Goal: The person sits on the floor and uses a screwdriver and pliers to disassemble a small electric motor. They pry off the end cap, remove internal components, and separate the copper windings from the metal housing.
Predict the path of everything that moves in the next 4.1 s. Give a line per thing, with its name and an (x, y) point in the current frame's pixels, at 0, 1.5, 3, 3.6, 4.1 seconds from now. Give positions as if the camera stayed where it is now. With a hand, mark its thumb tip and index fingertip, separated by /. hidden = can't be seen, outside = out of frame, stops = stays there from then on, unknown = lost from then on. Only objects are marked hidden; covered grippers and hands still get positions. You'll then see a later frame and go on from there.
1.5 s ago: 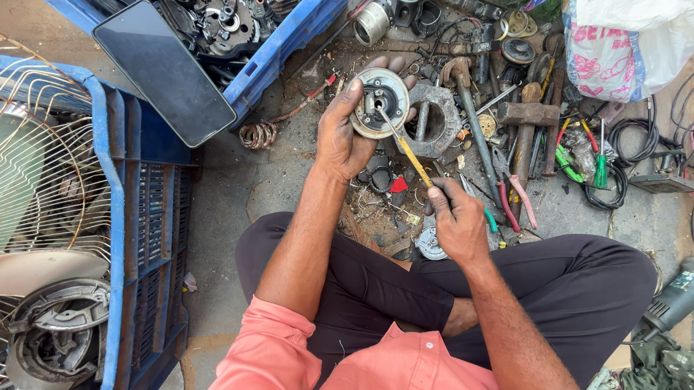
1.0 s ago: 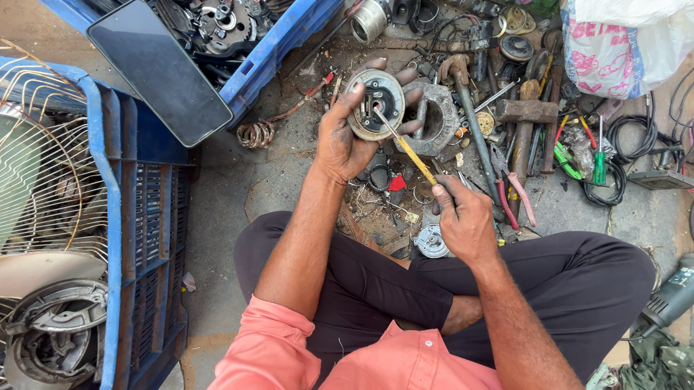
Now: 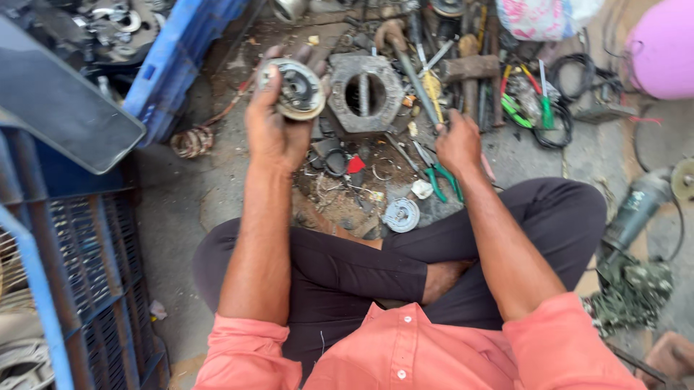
round metal motor end cap: (293, 89) (293, 86) (292, 90) (312, 90) (320, 99)
yellow screwdriver: (434, 100) (410, 120) stops
red and pink handled pliers: (442, 160) (442, 160) (421, 158) (304, 273) (223, 287)
black plastic motor insert: (294, 88) (296, 86) (292, 89) (313, 89) (321, 98)
left hand: (270, 70)/(279, 48) (261, 74)/(270, 40) (253, 73)/(270, 46) (274, 74)/(294, 44) (285, 86)/(306, 46)
right hand: (440, 124)/(446, 118) (461, 144)/(467, 147) (453, 152)/(470, 138) (422, 184)/(417, 147) (372, 239)/(342, 187)

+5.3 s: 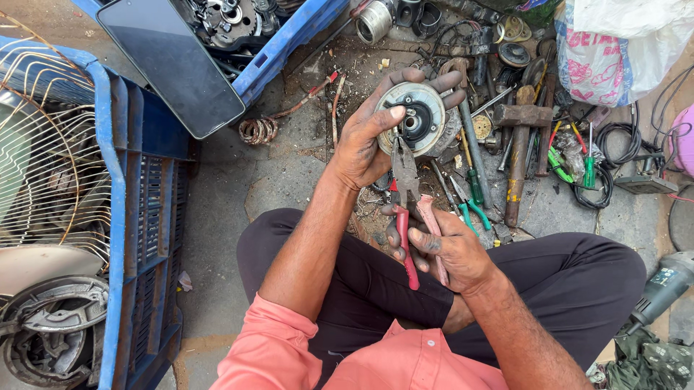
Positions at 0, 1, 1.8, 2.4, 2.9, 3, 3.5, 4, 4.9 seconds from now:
round metal motor end cap: (411, 118) (419, 133) (426, 135) (423, 142) (424, 148) (426, 149) (409, 130) (386, 109) (410, 134)
red and pink handled pliers: (411, 200) (452, 185) (481, 174) (479, 178) (484, 176) (491, 176) (539, 144) (473, 177) (416, 195)
black plastic motor insert: (413, 119) (422, 132) hidden hidden hidden hidden (411, 129) (385, 110) (405, 134)
left hand: (396, 110)/(420, 77) (421, 150)/(439, 91) (427, 164)/(453, 110) (423, 167)/(452, 119) (427, 174)/(454, 124) (431, 177)/(458, 128) (416, 150)/(428, 106) (368, 84)/(389, 82) (386, 96)/(434, 85)
right hand: (415, 231)/(390, 210) (453, 214)/(455, 194) (498, 204)/(488, 167) (500, 205)/(484, 168) (500, 197)/(494, 174) (498, 197)/(498, 174) (555, 175)/(543, 148) (471, 191)/(479, 159) (425, 164)/(425, 153)

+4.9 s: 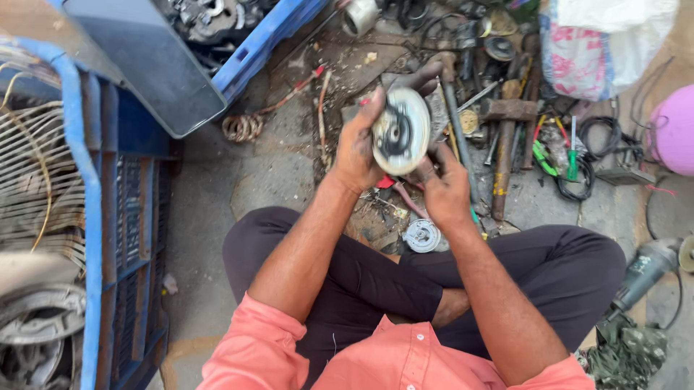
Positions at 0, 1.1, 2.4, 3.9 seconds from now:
round metal motor end cap: (400, 131) (389, 103) (381, 105) (384, 114)
black plastic motor insert: (395, 131) (391, 104) (381, 105) (384, 114)
left hand: (375, 92)/(424, 80) (357, 76)/(394, 53) (354, 72)/(380, 53) (372, 94)/(377, 86)
right hand: (415, 161)/(415, 150) (464, 156)/(479, 125) (451, 144)/(454, 138) (655, 126)/(651, 119)

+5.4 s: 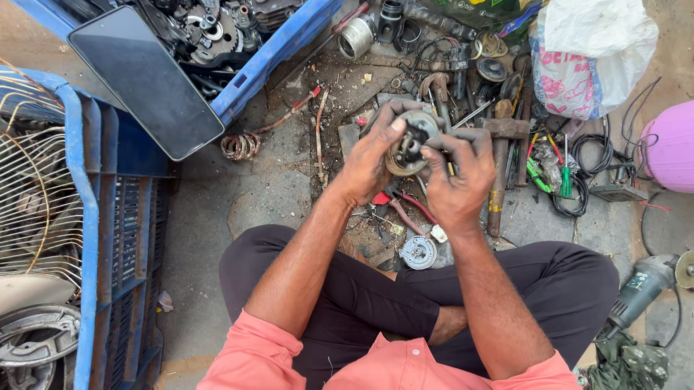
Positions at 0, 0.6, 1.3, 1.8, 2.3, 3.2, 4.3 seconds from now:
round metal motor end cap: (412, 142) (394, 135) (399, 141) (402, 136) (402, 145) (370, 124) (403, 137)
black plastic motor insert: (411, 144) (396, 136) (400, 144) (404, 144) (407, 144) (430, 227) hidden
left hand: (395, 122)/(416, 112) (370, 107)/(404, 100) (390, 124)/(418, 115) (391, 127)/(412, 114) (392, 124)/(415, 121) (351, 104)/(380, 85) (393, 123)/(402, 124)
right hand: (421, 147)/(432, 139) (407, 180)/(416, 168) (403, 143)/(409, 126) (395, 142)/(409, 134) (408, 140)/(420, 141) (435, 211)/(430, 200) (418, 153)/(415, 154)

